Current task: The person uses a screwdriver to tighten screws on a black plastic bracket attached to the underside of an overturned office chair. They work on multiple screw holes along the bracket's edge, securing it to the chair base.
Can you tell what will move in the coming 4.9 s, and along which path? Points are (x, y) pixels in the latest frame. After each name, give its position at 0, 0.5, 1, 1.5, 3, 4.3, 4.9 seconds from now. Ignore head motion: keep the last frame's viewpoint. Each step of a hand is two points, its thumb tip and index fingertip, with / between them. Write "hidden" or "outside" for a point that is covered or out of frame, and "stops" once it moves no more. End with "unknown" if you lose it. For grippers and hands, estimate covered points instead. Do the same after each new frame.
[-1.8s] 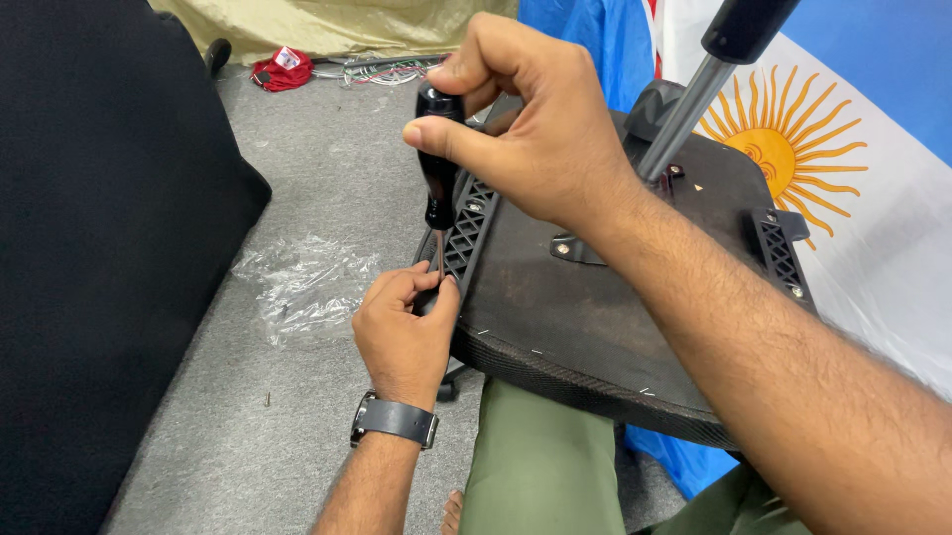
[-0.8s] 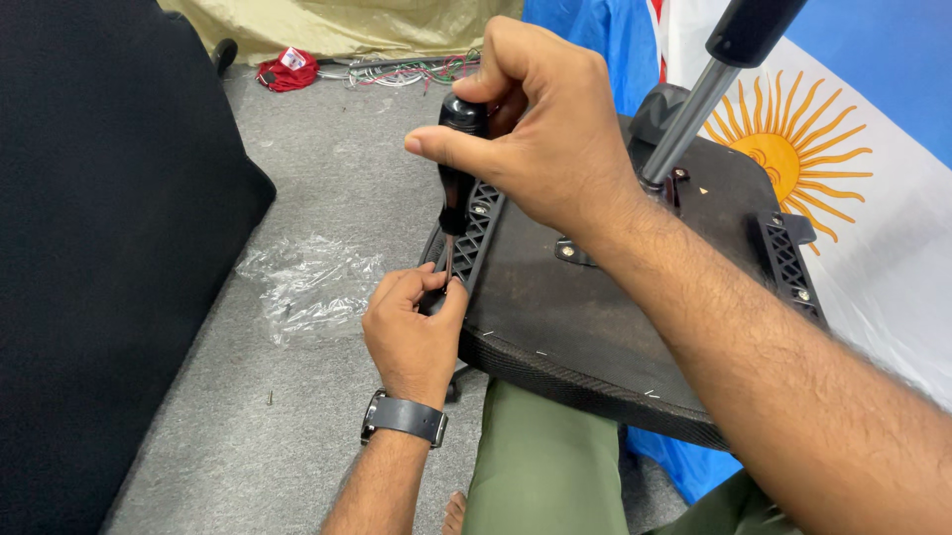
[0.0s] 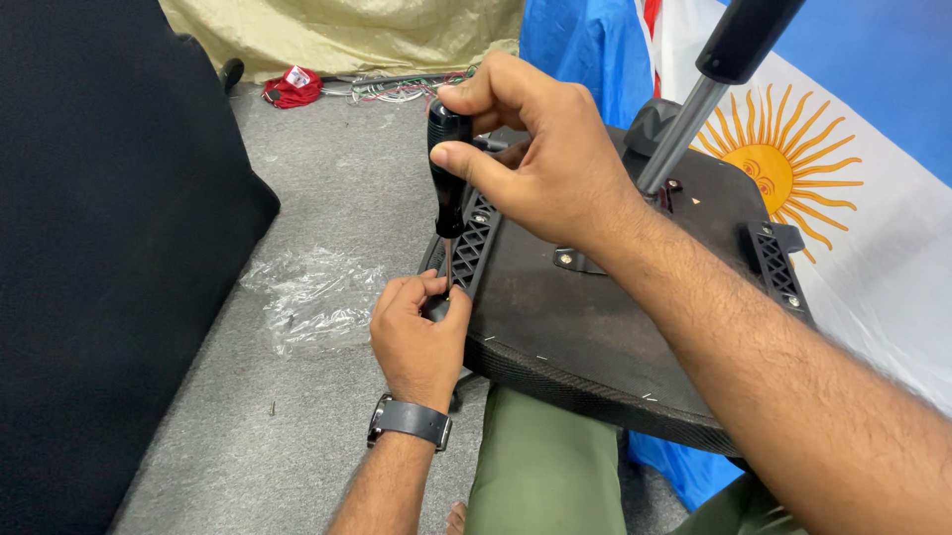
black-handled screwdriver: (449, 190) (456, 188) (455, 192) (455, 193) (457, 191) (469, 202) (450, 200)
right hand: (445, 152)/(460, 123) (445, 150)/(489, 122) (423, 136)/(477, 114) (427, 153)/(472, 116) (451, 146)/(473, 116) (437, 144)/(510, 131) (413, 154)/(471, 122)

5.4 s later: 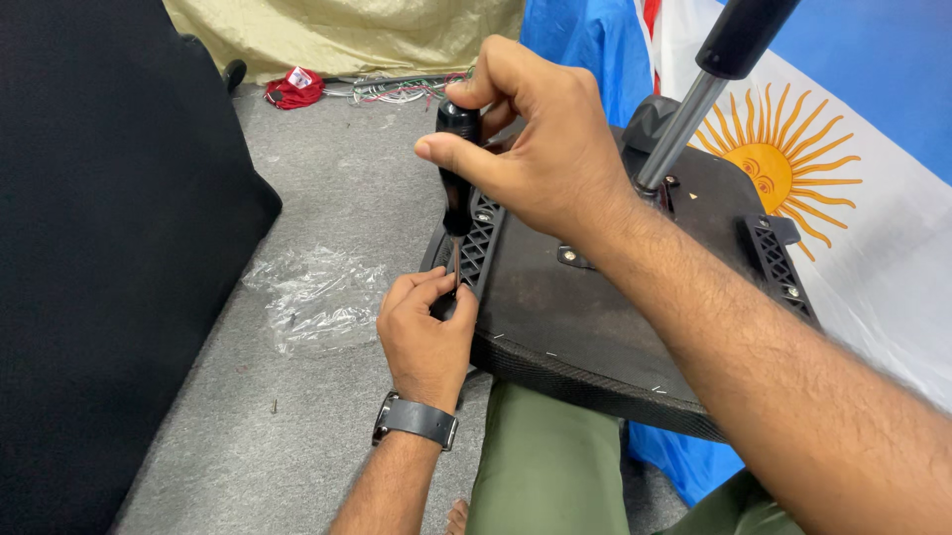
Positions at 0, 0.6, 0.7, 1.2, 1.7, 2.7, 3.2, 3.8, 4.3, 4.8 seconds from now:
right hand: (422, 143)/(480, 118) (440, 141)/(506, 122) (438, 142)/(509, 121) (436, 144)/(497, 117) (443, 140)/(516, 120) (438, 148)/(473, 112) (438, 156)/(461, 113) (422, 161)/(497, 129) (426, 151)/(502, 131) (428, 144)/(507, 129)

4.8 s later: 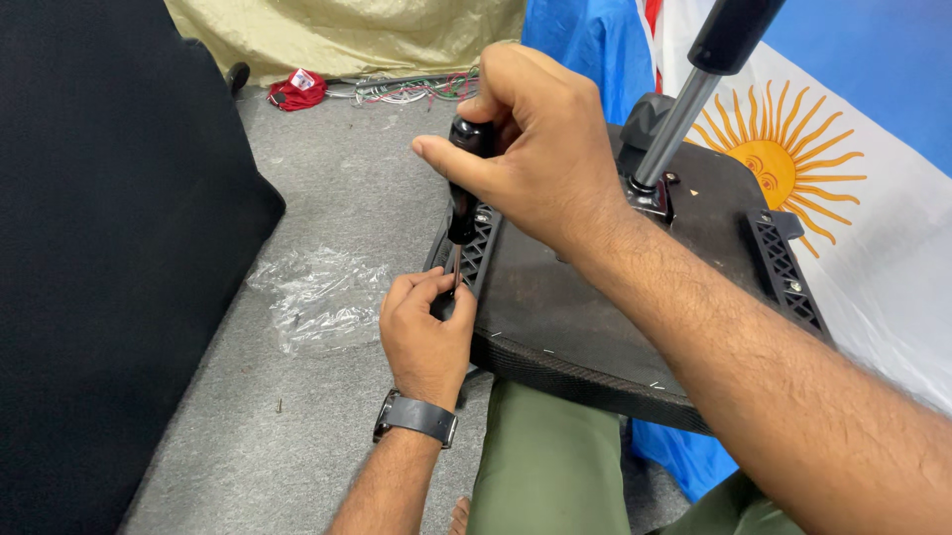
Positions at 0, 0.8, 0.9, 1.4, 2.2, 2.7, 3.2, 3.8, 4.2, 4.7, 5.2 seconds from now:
black-handled screwdriver: (464, 201) (453, 152) (489, 141) (746, 225) (910, 277) (915, 281) (909, 269) (923, 272) (909, 258) (918, 271) (815, 384)
black office chair seat with armrests: (610, 276) (617, 262) (619, 268) (616, 283) (589, 292) (584, 284) stops
left hand: (458, 284)/(453, 280) (469, 285)/(447, 268) (472, 286)/(447, 266) (469, 276)/(451, 262) (798, 413)/(746, 314) (754, 341)/(754, 323) (751, 338)/(751, 321) (744, 334)/(749, 316) (743, 341)/(749, 321) (749, 360)/(720, 333) (744, 357)/(710, 329)
right hand: (426, 143)/(502, 126) (437, 164)/(474, 69) (471, 151)/(519, 58) (741, 213)/(830, 149) (927, 273)/outside (941, 273)/outside outside outside outside outside (858, 321)/(837, 330)

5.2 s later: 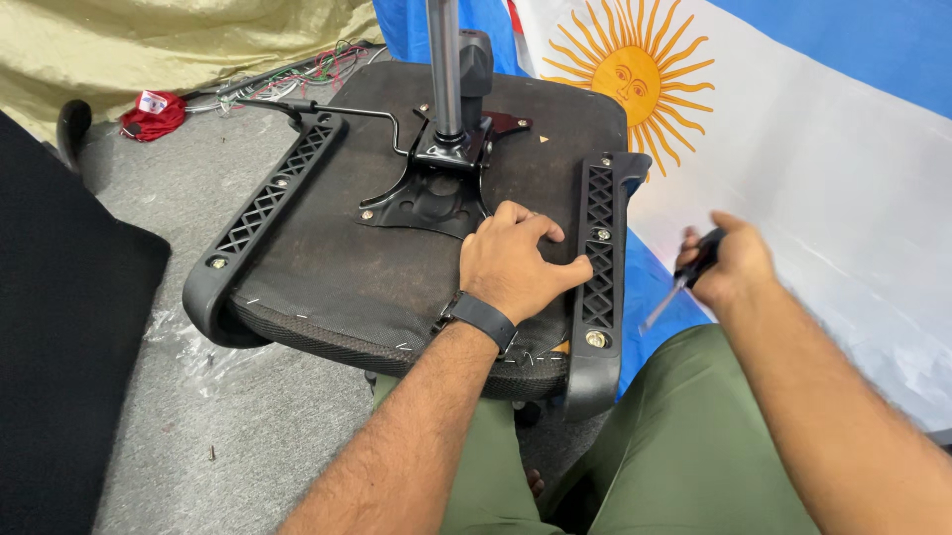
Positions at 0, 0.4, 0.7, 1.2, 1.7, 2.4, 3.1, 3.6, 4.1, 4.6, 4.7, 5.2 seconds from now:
black-handled screwdriver: (689, 273) (645, 310) (631, 333) (676, 218) (673, 154) (618, 162) (628, 163) (625, 152) (620, 161) (631, 168) (629, 168) (619, 166)
black office chair seat with armrests: (424, 229) (424, 232) (416, 235) (416, 237) (409, 237) (411, 230) (404, 226) stops
left hand: (582, 266)/(554, 247) (586, 271)/(557, 242) (609, 318)/(557, 210) (589, 298)/(569, 238) (581, 301)/(569, 252) (582, 301)/(563, 253) stops
right hand: (713, 203)/(699, 216) (612, 221)/(615, 251) (594, 243)/(589, 269) (681, 175)/(689, 119) (690, 122)/(739, 44) (612, 119)/(637, 64) (639, 104)/(700, 97) (650, 101)/(674, 75) (627, 100)/(661, 88) (623, 100)/(685, 92) (627, 105)/(684, 102) (643, 124)/(661, 77)

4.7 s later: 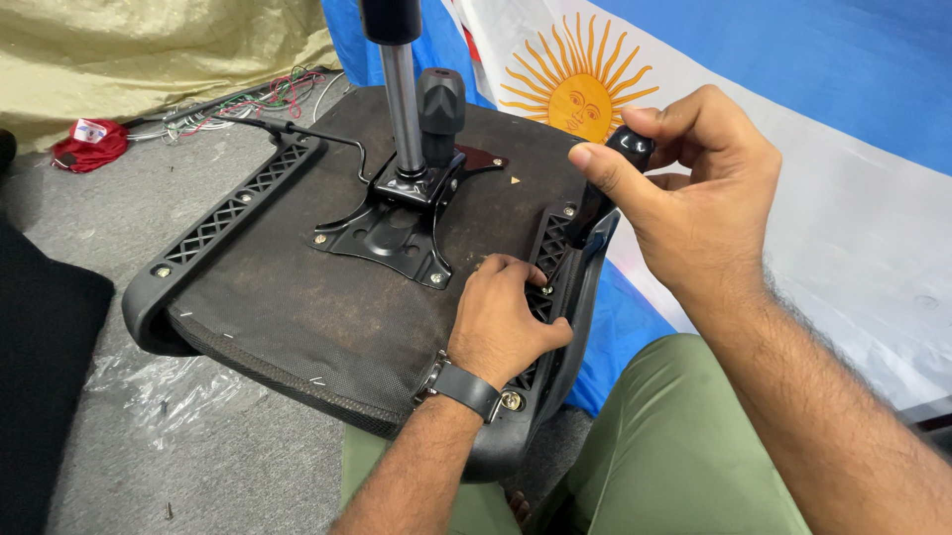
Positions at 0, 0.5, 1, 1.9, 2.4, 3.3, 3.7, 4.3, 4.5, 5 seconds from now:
black-handled screwdriver: (595, 207) (586, 207) (603, 207) (606, 222) (605, 234) (601, 214) (594, 209) (623, 199) (612, 194) (611, 193)
right hand: (590, 151)/(640, 148) (605, 170)/(618, 128) (619, 128)/(668, 134) (654, 121)/(646, 145) (661, 129)/(653, 199) (664, 80)/(631, 165) (650, 89)/(614, 160) (660, 133)/(687, 111) (654, 183)/(678, 121) (638, 179)/(683, 133)

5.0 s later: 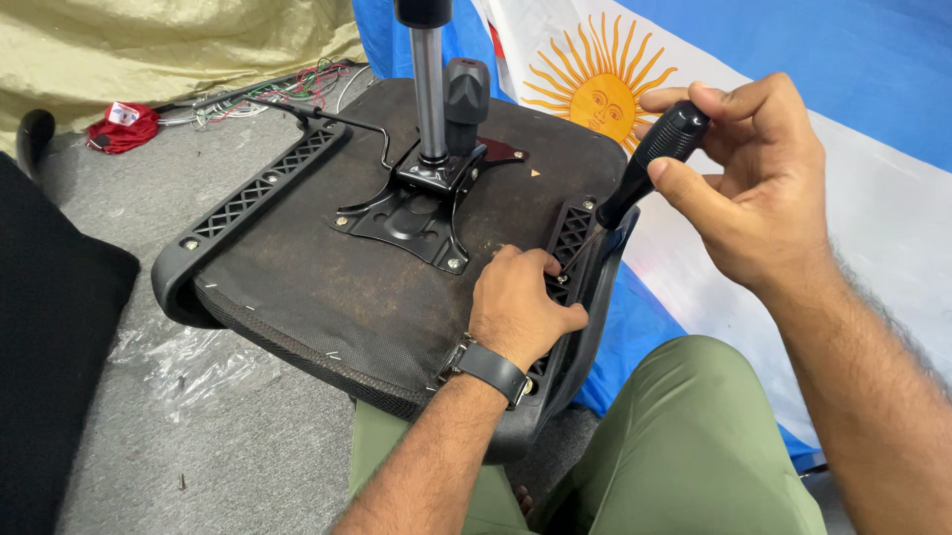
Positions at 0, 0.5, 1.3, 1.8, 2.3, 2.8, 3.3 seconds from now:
black-handled screwdriver: (631, 187) (624, 190) (632, 181) (622, 173) (613, 172) (632, 183) (623, 175)
right hand: (658, 173)/(706, 130) (645, 161)/(707, 125) (636, 134)/(706, 112) (632, 134)/(689, 115) (628, 143)/(680, 107) (625, 127)/(695, 115) (645, 142)/(696, 115)

